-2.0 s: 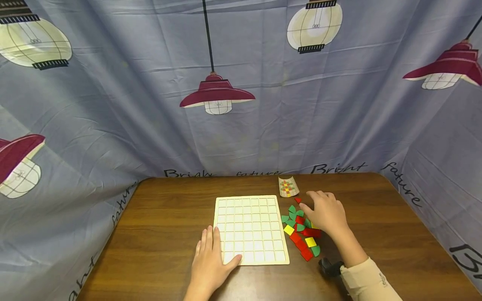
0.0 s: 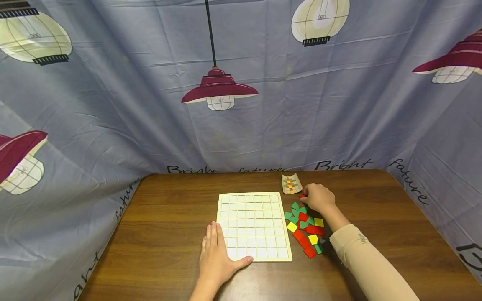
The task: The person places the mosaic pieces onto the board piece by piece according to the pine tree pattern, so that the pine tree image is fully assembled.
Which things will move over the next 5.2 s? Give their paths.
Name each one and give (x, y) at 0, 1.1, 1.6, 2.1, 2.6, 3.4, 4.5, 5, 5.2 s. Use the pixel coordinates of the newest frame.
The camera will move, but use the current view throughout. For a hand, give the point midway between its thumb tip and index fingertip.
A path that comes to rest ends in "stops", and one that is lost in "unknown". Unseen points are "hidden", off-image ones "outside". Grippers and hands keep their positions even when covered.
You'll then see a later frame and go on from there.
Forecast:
red triangle mosaic piece: (302, 196) (302, 192) (275, 188) (253, 192) (250, 195) stops
right hand: (308, 199) (307, 195) (279, 191) (258, 194) (254, 197) (254, 198) (256, 201) (263, 195) (270, 192)

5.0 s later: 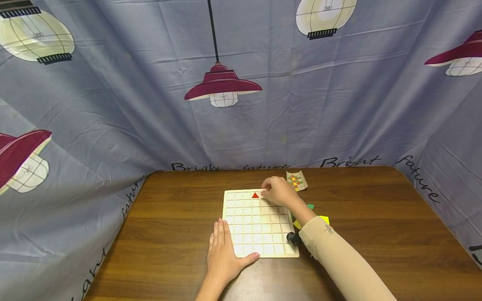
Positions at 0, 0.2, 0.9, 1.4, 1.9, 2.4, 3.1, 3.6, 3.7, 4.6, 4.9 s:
green quarter-circle mosaic piece: (310, 207) (310, 207) (310, 207) (309, 206) (311, 205) (312, 204) (312, 204) (298, 199) (290, 196) (249, 199) (248, 200)
right hand: (267, 193) (275, 190) (311, 198) (316, 205) (317, 205) (317, 205) (317, 205) (303, 199) (295, 197) (254, 199) (252, 201)

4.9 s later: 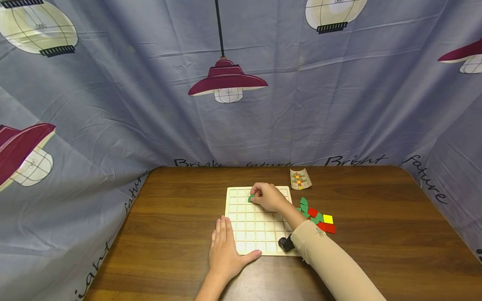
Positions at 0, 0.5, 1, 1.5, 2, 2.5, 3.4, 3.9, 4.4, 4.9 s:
right hand: (255, 199) (255, 201) (255, 202) (255, 202) (255, 203) (254, 203) (259, 200) (284, 197) (311, 204) (317, 211)

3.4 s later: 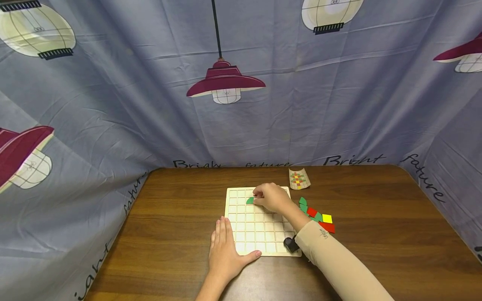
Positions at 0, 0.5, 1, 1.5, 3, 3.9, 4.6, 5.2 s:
red square mosaic piece: hidden hidden hidden (312, 210) (292, 199) (259, 198) stops
right hand: (258, 200) (283, 197) (310, 204) (316, 211) (296, 200) (261, 198) (261, 201) (262, 202)

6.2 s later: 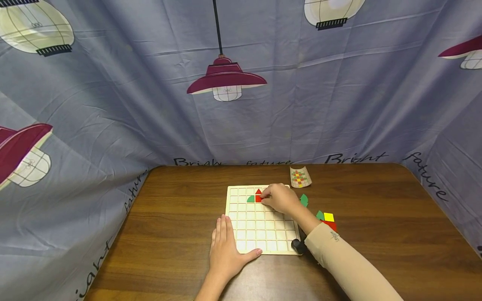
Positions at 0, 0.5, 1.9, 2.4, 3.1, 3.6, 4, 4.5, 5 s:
green quarter-circle mosaic piece: (304, 197) hidden (303, 196) (301, 195) (275, 195) (267, 195) stops
right hand: (265, 202) (283, 198) (308, 199) (306, 197) (278, 197) (270, 198) stops

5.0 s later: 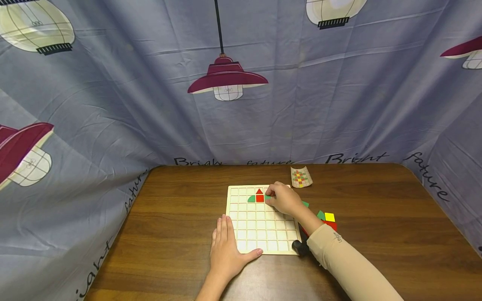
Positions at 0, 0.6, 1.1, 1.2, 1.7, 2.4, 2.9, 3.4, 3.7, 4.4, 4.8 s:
green quarter-circle mosaic piece: (306, 204) (306, 204) (306, 204) (306, 204) (306, 204) (306, 204) (306, 204) (306, 205) (306, 204) (306, 199) (291, 197)
right hand: (270, 201) (271, 202) (273, 204) (274, 203) (294, 195) (314, 199) (308, 204) (310, 206) (310, 206) (309, 201) (295, 199)

